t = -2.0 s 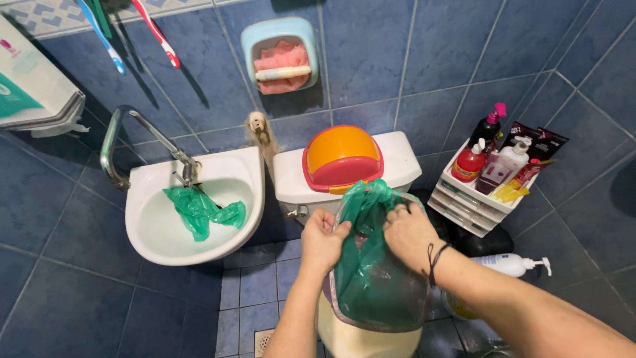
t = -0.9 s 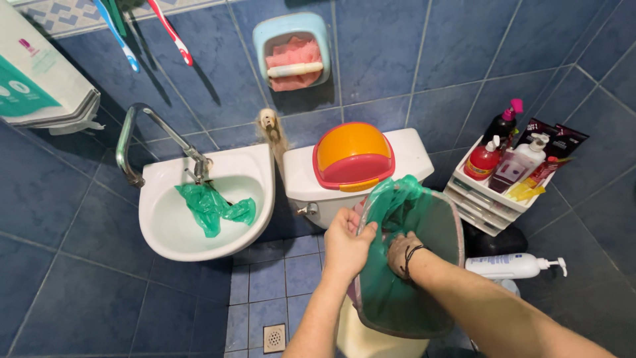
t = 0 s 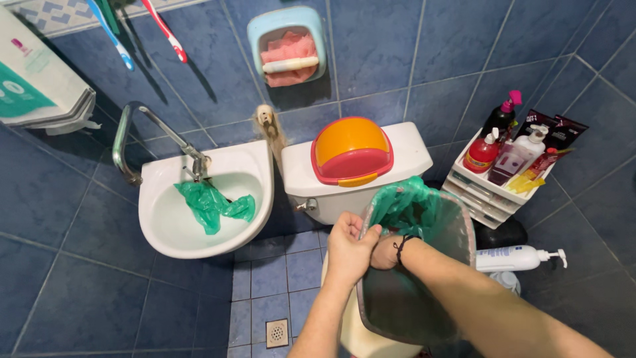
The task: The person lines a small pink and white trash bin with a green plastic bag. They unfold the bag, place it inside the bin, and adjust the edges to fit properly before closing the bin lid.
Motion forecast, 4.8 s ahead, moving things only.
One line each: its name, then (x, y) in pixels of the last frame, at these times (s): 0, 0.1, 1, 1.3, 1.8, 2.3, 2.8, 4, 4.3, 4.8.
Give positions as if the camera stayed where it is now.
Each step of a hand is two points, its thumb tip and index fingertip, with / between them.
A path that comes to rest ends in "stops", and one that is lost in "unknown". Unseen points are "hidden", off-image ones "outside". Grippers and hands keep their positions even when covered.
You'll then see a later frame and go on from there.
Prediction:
small pink trash bin: (417, 266) (412, 265) (415, 262) (412, 263) (417, 267) (419, 268) (420, 262) (402, 250) (393, 263) (383, 271)
green plastic bin liner bag: (409, 234) (405, 233) (407, 232) (406, 232) (410, 233) (412, 232) (414, 235) (393, 238) (386, 249) (379, 266)
left hand: (378, 227)/(364, 229) (374, 227)/(360, 230) (376, 225)/(359, 230) (376, 226)/(359, 231) (381, 231)/(364, 235) (380, 231)/(364, 236) (383, 234)/(367, 238) (364, 225)/(349, 231) (359, 239)/(347, 242) (357, 256)/(343, 258)
right hand: (377, 260)/(374, 260) (379, 258)/(375, 258) (368, 254)/(361, 246) (365, 253)/(357, 243) (364, 253)/(355, 244) (367, 254)/(358, 242) (364, 256)/(357, 246) (388, 286)/(388, 282) (389, 266)/(385, 264) (412, 260)/(402, 241)

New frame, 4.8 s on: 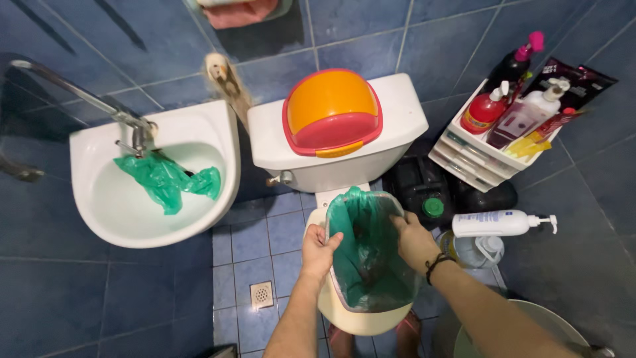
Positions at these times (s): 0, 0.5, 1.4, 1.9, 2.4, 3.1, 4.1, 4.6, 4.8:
green plastic bin liner bag: (366, 247) (362, 241) (360, 246) (359, 240) (362, 241) (349, 233) (353, 237) (365, 248) (369, 251)
left hand: (341, 236)/(325, 238) (346, 238)/(348, 224) (346, 244)/(346, 229) (326, 243)/(335, 213) (354, 260)/(358, 248) (376, 233)/(380, 218) (375, 249)/(377, 245) (360, 247)/(356, 231) (358, 251)/(356, 241)
right hand: (403, 239)/(392, 217) (383, 234)/(371, 209) (374, 233)/(369, 219) (381, 215)/(379, 183) (382, 229)/(387, 191) (390, 232)/(389, 192) stops

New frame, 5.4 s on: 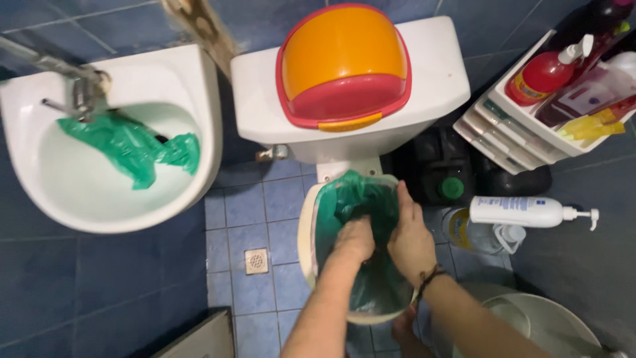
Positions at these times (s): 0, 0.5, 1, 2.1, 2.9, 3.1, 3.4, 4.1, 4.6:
small pink trash bin: (363, 247) (353, 247) (357, 258) (377, 284) (371, 259) (368, 258) (362, 256) (363, 254) (360, 261)
green plastic bin liner bag: (360, 235) (351, 240) (354, 252) (370, 279) (362, 259) (360, 256) (353, 254) (343, 255) (348, 268)
left hand: (364, 241)/(366, 227) (313, 257)/(302, 223) (313, 249)/(300, 246) (328, 263)/(316, 250) (313, 264)/(307, 253) (309, 259)/(300, 249) (296, 258)/(285, 248) (275, 267)/(276, 257) (288, 230)/(270, 211)
right hand: (398, 230)/(406, 186) (391, 240)/(403, 223) (394, 257)/(400, 230) (407, 249)/(388, 233) (381, 223)/(366, 204) (381, 220)/(360, 203) (370, 214)/(352, 200) (375, 219)/(356, 200) (385, 222)/(392, 179)

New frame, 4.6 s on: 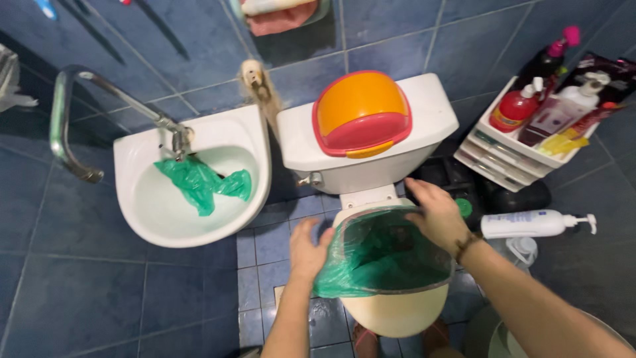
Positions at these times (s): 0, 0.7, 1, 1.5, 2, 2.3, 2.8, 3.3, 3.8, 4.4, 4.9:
small pink trash bin: (393, 252) (384, 249) (388, 247) (392, 241) (390, 231) (392, 233) (394, 230) stops
green plastic bin liner bag: (383, 259) (385, 266) (389, 262) (398, 255) (396, 246) (396, 244) (398, 244) (394, 240) stops
left hand: (330, 233)/(314, 219) (357, 281)/(342, 270) (367, 280)/(352, 269) (365, 261)/(357, 249) (370, 258)/(355, 227) (390, 284)/(400, 269) (390, 306)/(400, 285) (381, 290)/(369, 283) (394, 288)/(386, 281) (397, 288)/(382, 279) (398, 284)/(388, 279)
right hand: (409, 217)/(410, 180) (422, 229)/(445, 212) (420, 245)/(431, 223) (424, 256)/(439, 236) (421, 255)/(437, 226) (427, 257)/(437, 235) (426, 270)/(427, 254) (418, 274)/(432, 258) (412, 280)/(415, 276) (414, 276)/(418, 266) (410, 290)/(412, 279)

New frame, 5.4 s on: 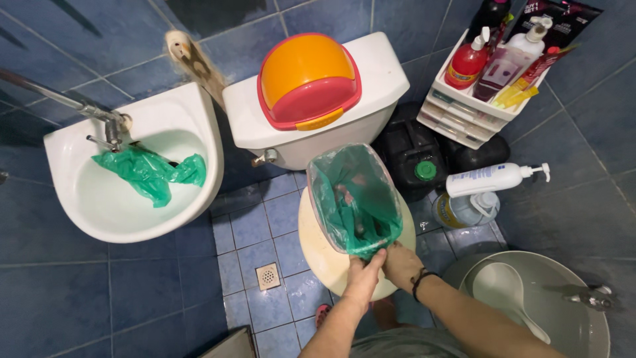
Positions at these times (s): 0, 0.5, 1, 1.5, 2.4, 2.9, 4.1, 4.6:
small pink trash bin: (354, 200) (354, 199) (355, 198) (348, 198) (354, 189) (349, 182) (346, 183) (348, 178)
green plastic bin liner bag: (356, 206) (355, 204) (358, 205) (352, 206) (357, 195) (352, 188) (346, 188) (348, 184)
left hand: (381, 251)/(365, 245) (387, 249)/(369, 242) (374, 250)/(373, 247) (366, 249)/(367, 244) (388, 250)/(373, 240) (361, 238)/(364, 235) (353, 238)/(347, 238) (350, 232)/(349, 227)
right hand: (384, 260)/(381, 248) (381, 278)/(382, 255) (383, 250)/(382, 252) (374, 246)/(367, 250) (382, 237)/(381, 233) (383, 232)/(383, 225) (353, 233)/(361, 223) (359, 230)/(359, 221)

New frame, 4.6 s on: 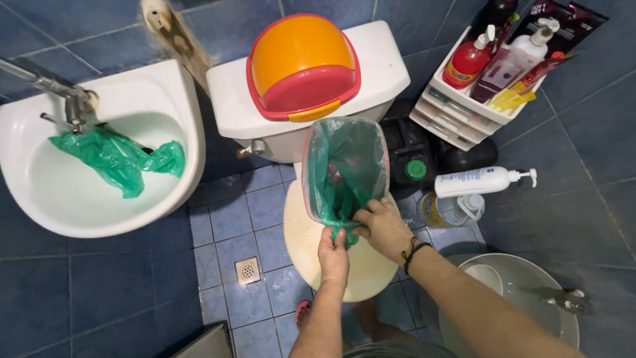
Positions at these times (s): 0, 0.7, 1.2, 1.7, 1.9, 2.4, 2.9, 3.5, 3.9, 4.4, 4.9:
left hand: (343, 231)/(342, 226) (337, 231)/(333, 231) (352, 232)/(344, 231) (345, 237)/(345, 234) (346, 236)/(341, 237) (371, 237)/(344, 228) (339, 238)/(345, 234) (344, 234)/(338, 231) (342, 233)/(335, 233) (344, 234)/(336, 234) (346, 239)/(334, 231)

